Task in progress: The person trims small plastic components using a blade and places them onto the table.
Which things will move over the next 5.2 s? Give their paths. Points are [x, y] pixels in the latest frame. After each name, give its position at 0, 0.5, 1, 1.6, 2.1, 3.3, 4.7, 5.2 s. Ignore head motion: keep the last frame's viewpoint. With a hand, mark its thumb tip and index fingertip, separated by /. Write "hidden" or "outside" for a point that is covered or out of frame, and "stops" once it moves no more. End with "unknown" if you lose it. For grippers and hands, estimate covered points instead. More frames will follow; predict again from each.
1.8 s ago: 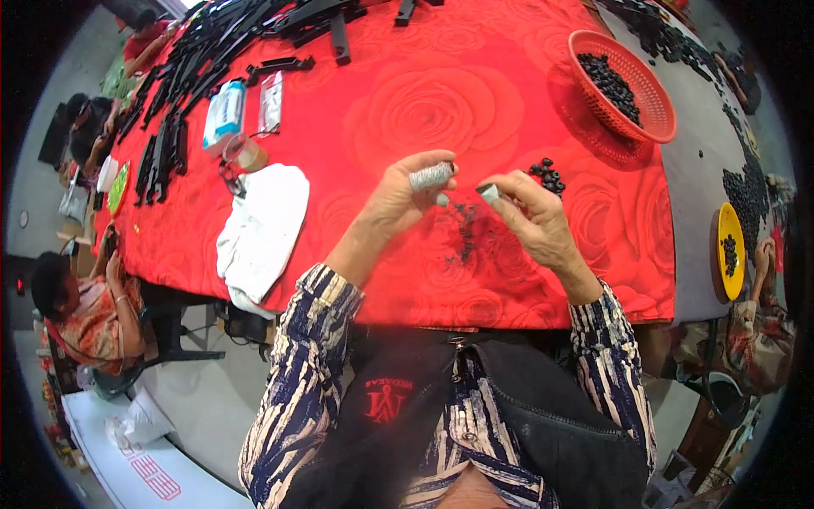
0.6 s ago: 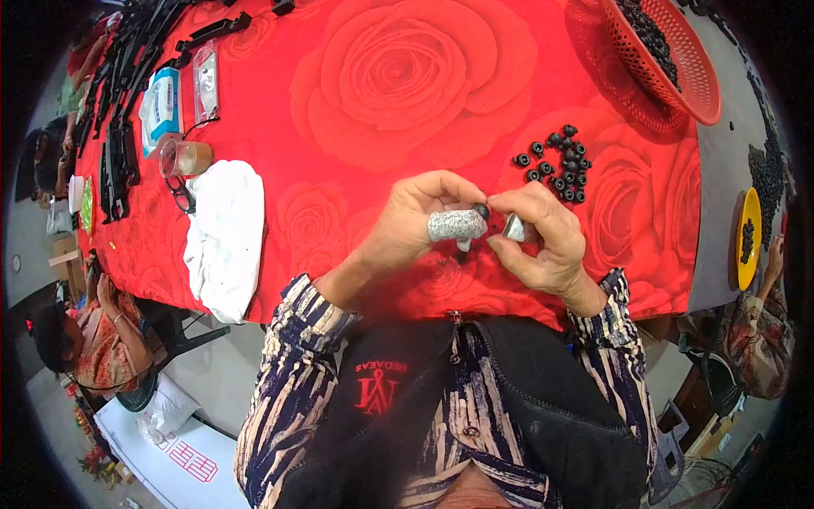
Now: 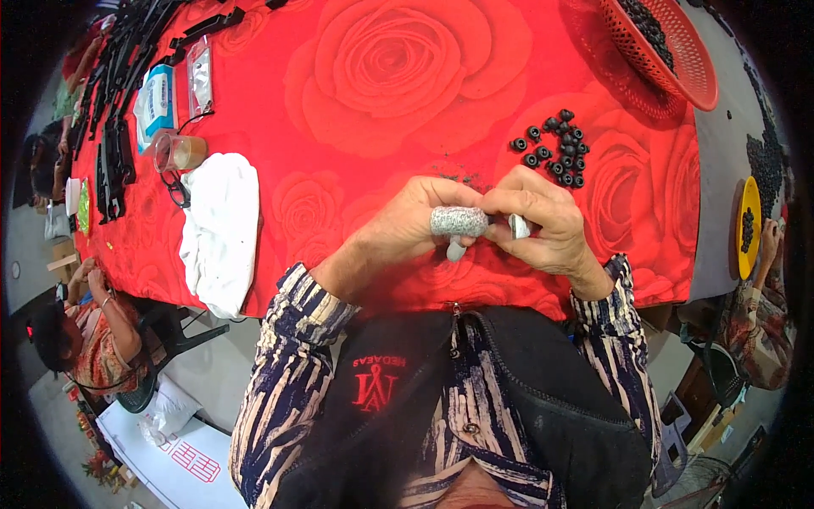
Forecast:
small blade with taped handle: [519, 227] [541, 217] [532, 246] [518, 254] [518, 257] [526, 237] [528, 174] [527, 241]
small round black plastic part: [490, 219] [482, 218] [480, 216] [475, 218] [474, 214] [473, 205] [363, 119] [372, 121]
small round black plastic part: [518, 145] [518, 145] [518, 145] [518, 145] [518, 145] [518, 145] [516, 150] [503, 193]
left hand: [477, 215]/[487, 211] [480, 234]/[482, 206] [481, 239]/[481, 206] [479, 235]/[475, 209] [478, 231]/[477, 204] [478, 226]/[473, 199] [375, 122]/[364, 107] [487, 239]/[491, 232]
right hand: [491, 231]/[482, 204] [500, 229]/[493, 201] [504, 239]/[492, 203] [498, 244]/[481, 208] [497, 238]/[485, 206] [503, 229]/[496, 186] [517, 161]/[521, 140] [486, 238]/[485, 210]

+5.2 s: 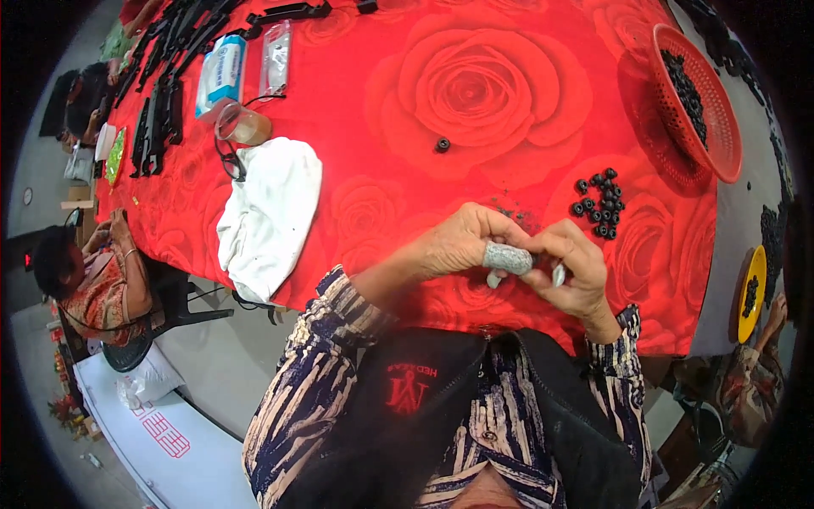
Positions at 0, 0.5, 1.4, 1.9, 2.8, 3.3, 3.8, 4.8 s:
small blade with taped handle: [558, 275] [553, 292] [569, 266] [545, 245] [549, 242] [544, 244] [542, 243] [548, 265]
small round black plastic part: [548, 230] [529, 273] [526, 243] [530, 245] [531, 245] [531, 245] [529, 244] [525, 236]
left hand: [525, 268]/[527, 263] [516, 274]/[524, 273] [515, 255]/[524, 238] [518, 269]/[527, 242] [520, 270]/[529, 243] [520, 270]/[527, 242] [518, 267]/[526, 240] [508, 237]/[522, 232]
right hand: [523, 267]/[528, 242] [516, 290]/[521, 264] [538, 267]/[544, 231] [544, 255]/[545, 231] [546, 252]/[547, 231] [542, 256]/[542, 235] [541, 252]/[541, 234] [538, 273]/[538, 233]

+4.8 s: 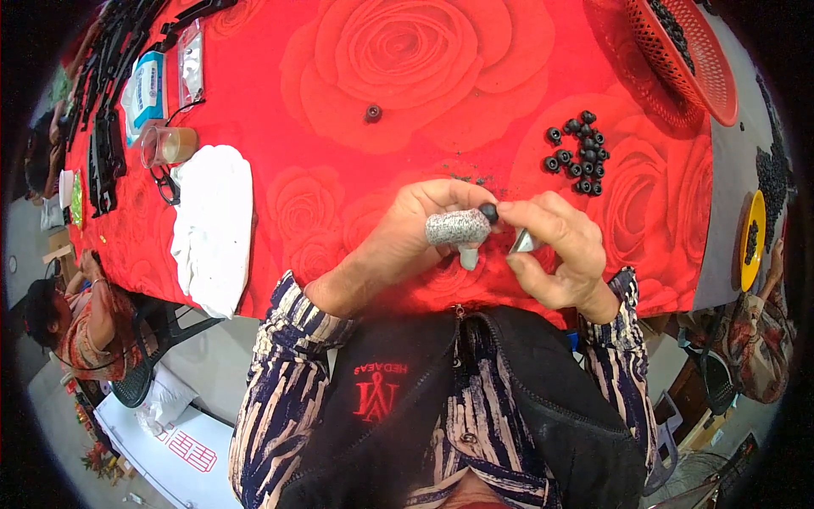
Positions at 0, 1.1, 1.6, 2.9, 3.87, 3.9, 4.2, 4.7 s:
small blade with taped handle: [523, 242] [512, 256] [519, 218] [512, 221] [512, 213] stops
left hand: [471, 211]/[488, 202] [483, 233]/[494, 211] [486, 242]/[495, 218] [491, 244]/[500, 218] [493, 243]/[496, 210] stops
right hand: [513, 250]/[505, 206] [513, 253]/[500, 217] [519, 234]/[515, 197] [518, 236]/[511, 205] [513, 228]/[510, 200] stops

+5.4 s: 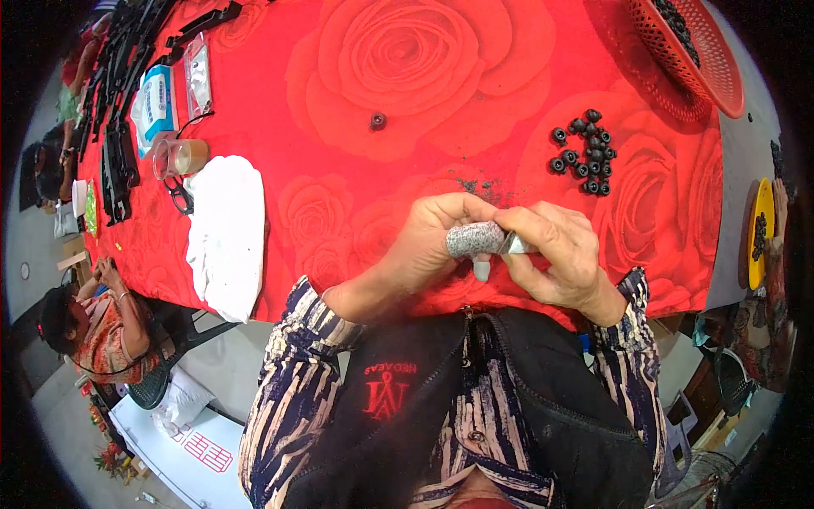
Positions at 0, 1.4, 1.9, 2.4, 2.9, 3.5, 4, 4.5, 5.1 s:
small blade with taped handle: [514, 244] [521, 214] [516, 214] [515, 213] [516, 211] [514, 213] [513, 214] [512, 215] [508, 240]
small round black plastic part: hidden [489, 221] [493, 222] [494, 221] [495, 218] [497, 216] [497, 215] [497, 214] [459, 173]
left hand: [492, 229]/[500, 222] [495, 244]/[493, 208] [498, 246]/[497, 211] [500, 244]/[499, 212] [495, 240]/[496, 208] [493, 233]/[498, 209] [493, 235]/[498, 210] [495, 232]/[497, 207] [487, 218]/[493, 215]
right hand: [510, 245]/[500, 209] [521, 227]/[516, 194] [516, 228]/[512, 198] stops

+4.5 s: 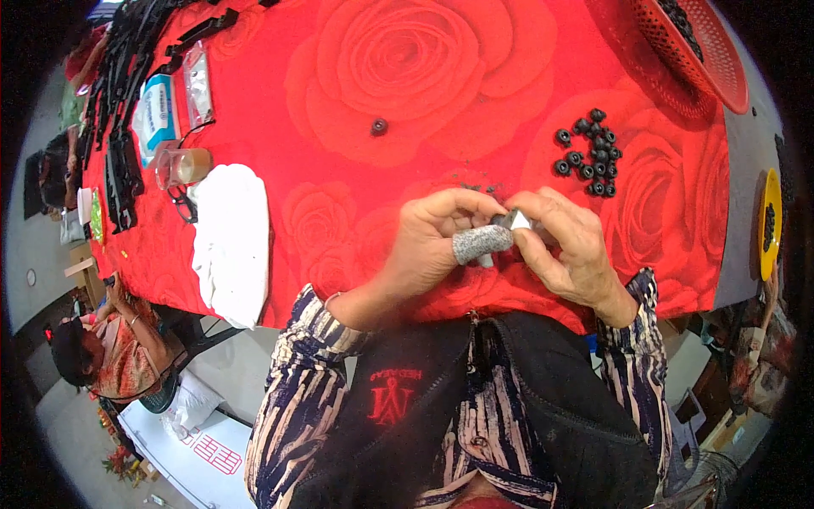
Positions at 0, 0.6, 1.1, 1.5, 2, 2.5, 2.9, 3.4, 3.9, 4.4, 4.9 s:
small blade with taped handle: [516, 220] [512, 246] [559, 135] [518, 171] [506, 219] [502, 259] [517, 269] [529, 257] [522, 216] [518, 212] [515, 209]
small round black plastic part: [500, 221] [460, 179] [426, 146] [400, 122] stops
small round black plastic part: [563, 137] [563, 137] hidden hidden hidden hidden hidden hidden [485, 216] [491, 221] [494, 221]
left hand: [499, 238]/[501, 212] [491, 224]/[497, 220] [399, 141]/[390, 117] [458, 182]/[462, 163] [475, 190]/[484, 180] [483, 229]/[492, 222] [485, 230]/[495, 223] [486, 228]/[496, 224] [480, 228]/[489, 204] [487, 238]/[493, 209] [493, 241]/[495, 209]
right hand: [518, 232]/[514, 205] [503, 250]/[498, 209] [559, 141]/[569, 129] [514, 182]/[524, 162] [489, 229]/[484, 183] [485, 251]/[483, 215] [498, 247]/[492, 222] [504, 244]/[498, 224] [528, 229]/[513, 200] unknown

